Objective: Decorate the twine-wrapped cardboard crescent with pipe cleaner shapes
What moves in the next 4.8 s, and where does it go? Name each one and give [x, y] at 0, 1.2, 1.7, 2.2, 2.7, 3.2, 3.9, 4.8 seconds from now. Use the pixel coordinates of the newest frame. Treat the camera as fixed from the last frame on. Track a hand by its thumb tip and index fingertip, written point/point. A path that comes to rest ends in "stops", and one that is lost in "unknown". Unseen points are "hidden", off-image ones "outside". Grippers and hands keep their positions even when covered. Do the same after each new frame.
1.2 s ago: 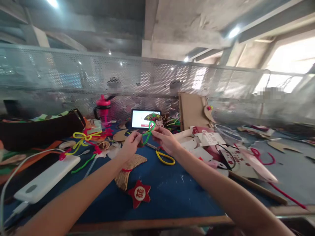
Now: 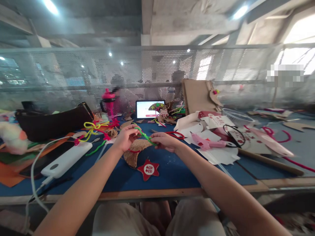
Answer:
green pipe cleaner bow: [143, 134] [151, 141] [156, 137] [153, 141] [153, 136] [152, 134] [148, 129] [151, 132]
left hand: [139, 130]/[138, 129] [150, 152]/[145, 154] [153, 147]/[148, 151] [151, 145]/[151, 146] [144, 138]/[144, 142] [147, 136]/[144, 142] [140, 126]/[132, 136] [142, 125]/[136, 133]
right hand: [150, 140]/[150, 139] [149, 133]/[157, 135] [156, 123]/[165, 129] [153, 140]/[160, 146] [153, 131]/[164, 136] [156, 126]/[159, 130] [156, 123]/[161, 134] [164, 117]/[169, 128]

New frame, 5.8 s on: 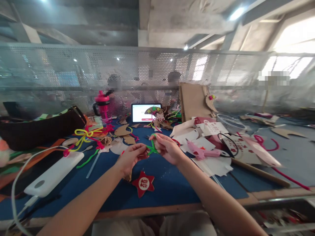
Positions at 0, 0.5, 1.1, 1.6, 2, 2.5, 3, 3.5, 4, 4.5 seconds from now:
green pipe cleaner bow: [152, 148] [144, 155] [145, 154] [145, 152] [144, 150] [143, 156] [141, 164] [142, 155] [142, 158] [142, 159]
left hand: [147, 146]/[147, 148] [147, 154]/[150, 154] [139, 149]/[146, 143] [141, 152]/[147, 146] [145, 150]/[149, 150] [141, 152]/[141, 159] unknown
right hand: [156, 135]/[151, 140] [142, 171]/[149, 170] [149, 151]/[150, 150] [151, 152]/[147, 152] [151, 150]/[147, 149] [147, 152]/[146, 150] [149, 154]/[148, 159] [149, 150]/[149, 151] stops

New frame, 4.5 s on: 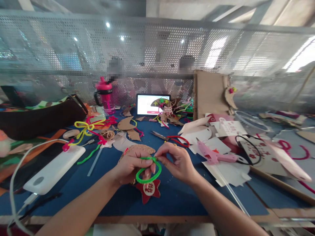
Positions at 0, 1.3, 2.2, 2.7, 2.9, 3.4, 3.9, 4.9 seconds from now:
green pipe cleaner bow: [149, 168] [151, 150] [151, 163] [150, 163] [150, 157] [152, 154] [152, 148] [151, 155]
left hand: [153, 161]/[153, 170] [149, 154]/[149, 153] [155, 154]/[149, 168] [153, 152]/[152, 166] [152, 150]/[152, 158] [151, 152]/[149, 160] [147, 146]/[145, 148] [152, 151]/[150, 158]
right hand: [159, 158]/[157, 158] [156, 152]/[157, 155] [160, 159]/[163, 161] [162, 160]/[160, 164] [160, 153]/[158, 153] [155, 158]/[154, 161] [161, 151]/[156, 152] [155, 156]/[155, 157]

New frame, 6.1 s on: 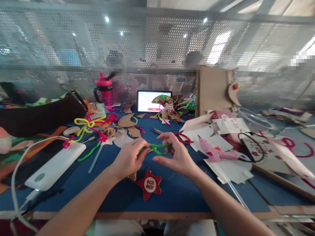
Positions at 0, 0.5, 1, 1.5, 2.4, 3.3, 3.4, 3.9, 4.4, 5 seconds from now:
green pipe cleaner bow: [155, 148] [158, 151] [159, 149] [155, 143] [153, 153] [150, 153] [152, 153] [155, 155] stops
left hand: [149, 150]/[150, 151] [152, 154]/[152, 159] [153, 153]/[152, 158] [153, 146]/[149, 152] [154, 149]/[153, 148] [149, 143]/[143, 147] [148, 144]/[144, 143] [152, 154]/[152, 154] [155, 156]/[154, 157] [152, 156]/[154, 158]
right hand: [155, 155]/[157, 144] [160, 145]/[161, 154] [162, 142]/[163, 151] [172, 138]/[163, 144] [155, 159]/[157, 157] [156, 160]/[158, 159] [157, 159]/[158, 159] [158, 152]/[158, 154] [159, 155]/[159, 154] [160, 155]/[158, 155]

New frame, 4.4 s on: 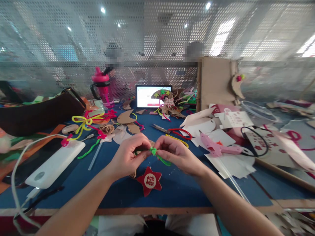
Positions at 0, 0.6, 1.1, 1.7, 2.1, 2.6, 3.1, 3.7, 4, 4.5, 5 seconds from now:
green pipe cleaner bow: [154, 152] [153, 150] [154, 147] [155, 145] [152, 142] [151, 147] [151, 144] [151, 144] [150, 143] [152, 143] [164, 180]
left hand: [153, 153]/[152, 154] [150, 153]/[152, 155] [157, 154]/[153, 156] [154, 148]/[150, 151] [151, 152]/[155, 153] [156, 153]/[153, 158] [154, 149]/[151, 156] [152, 148]/[150, 157] [153, 150]/[153, 154] [153, 151]/[152, 154] [156, 172]/[157, 174]
right hand: [157, 152]/[157, 151] [158, 151]/[157, 151] [162, 153]/[153, 154] [162, 146]/[161, 146] [157, 149]/[161, 157] [160, 151]/[164, 158] [160, 150]/[163, 159] [158, 151]/[164, 161] [157, 152]/[161, 159] [156, 153]/[159, 163] [157, 165]/[169, 168]

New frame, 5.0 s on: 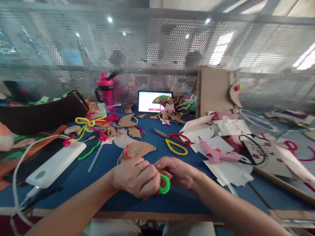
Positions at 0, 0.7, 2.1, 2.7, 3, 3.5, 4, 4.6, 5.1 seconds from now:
green pipe cleaner bow: [163, 184] [160, 123] [144, 99] [143, 104] [142, 108] [149, 109] [155, 108] [148, 112] [147, 113]
left hand: [155, 175]/[157, 178] [166, 124]/[163, 130] [147, 101]/[145, 108] [145, 104]/[143, 111] [144, 104]/[141, 111] [150, 104]/[149, 109] [153, 112]/[151, 116] [138, 111]/[139, 109] [145, 117]/[144, 119]
right hand: [157, 168]/[168, 172] [167, 132]/[169, 136] [151, 106]/[147, 106] [148, 111]/[146, 112] [147, 112]/[146, 114] [150, 104]/[151, 111] [160, 97]/[161, 104] [157, 100]/[157, 107] [174, 107]/[178, 108]

